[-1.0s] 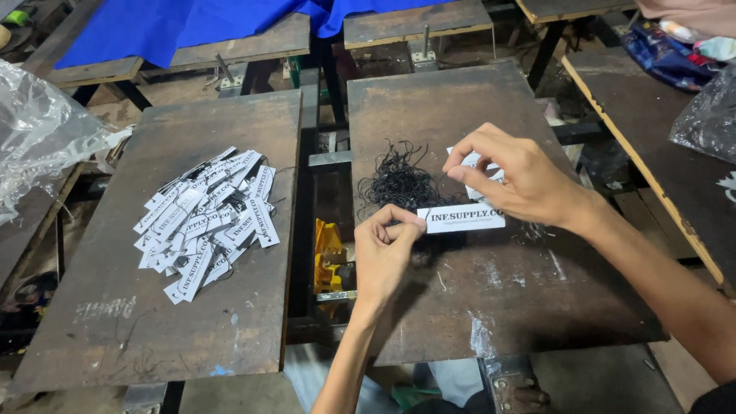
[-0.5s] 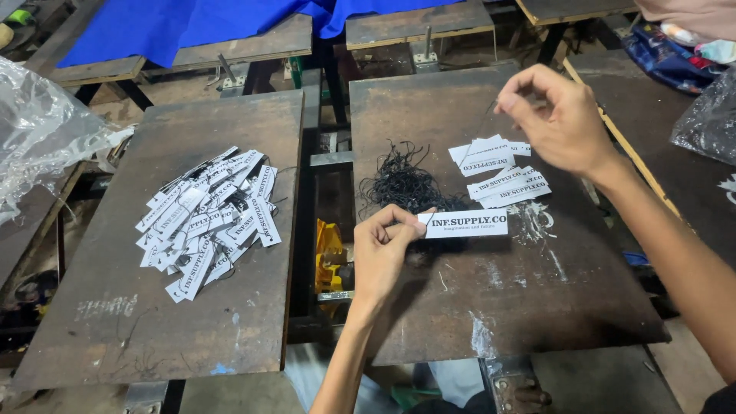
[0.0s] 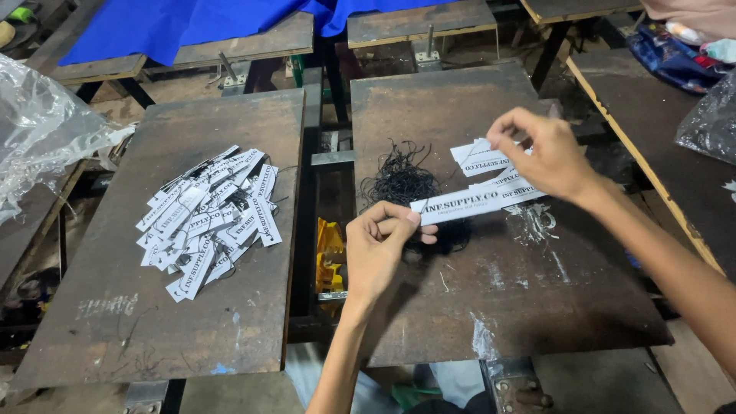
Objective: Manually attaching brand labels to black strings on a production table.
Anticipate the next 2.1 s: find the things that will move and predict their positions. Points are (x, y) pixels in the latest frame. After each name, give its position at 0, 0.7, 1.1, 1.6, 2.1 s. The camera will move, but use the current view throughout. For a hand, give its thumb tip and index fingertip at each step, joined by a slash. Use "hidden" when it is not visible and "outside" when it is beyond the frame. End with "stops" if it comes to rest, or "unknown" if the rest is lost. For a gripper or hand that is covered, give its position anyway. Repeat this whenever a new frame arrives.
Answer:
white brand label: (455, 205) (437, 187) (437, 205) (428, 202) (384, 192)
black string: (453, 173) (425, 210) (436, 190) (421, 203) (379, 194)
left hand: (418, 217)/(420, 221) (404, 200)/(407, 202) (404, 209)/(406, 210) (389, 211)/(395, 213) (348, 209)/(353, 208)
right hand: (491, 141)/(488, 141) (465, 221)/(459, 221) (472, 167)/(469, 170) (467, 184)/(459, 182) (446, 216)/(443, 216)

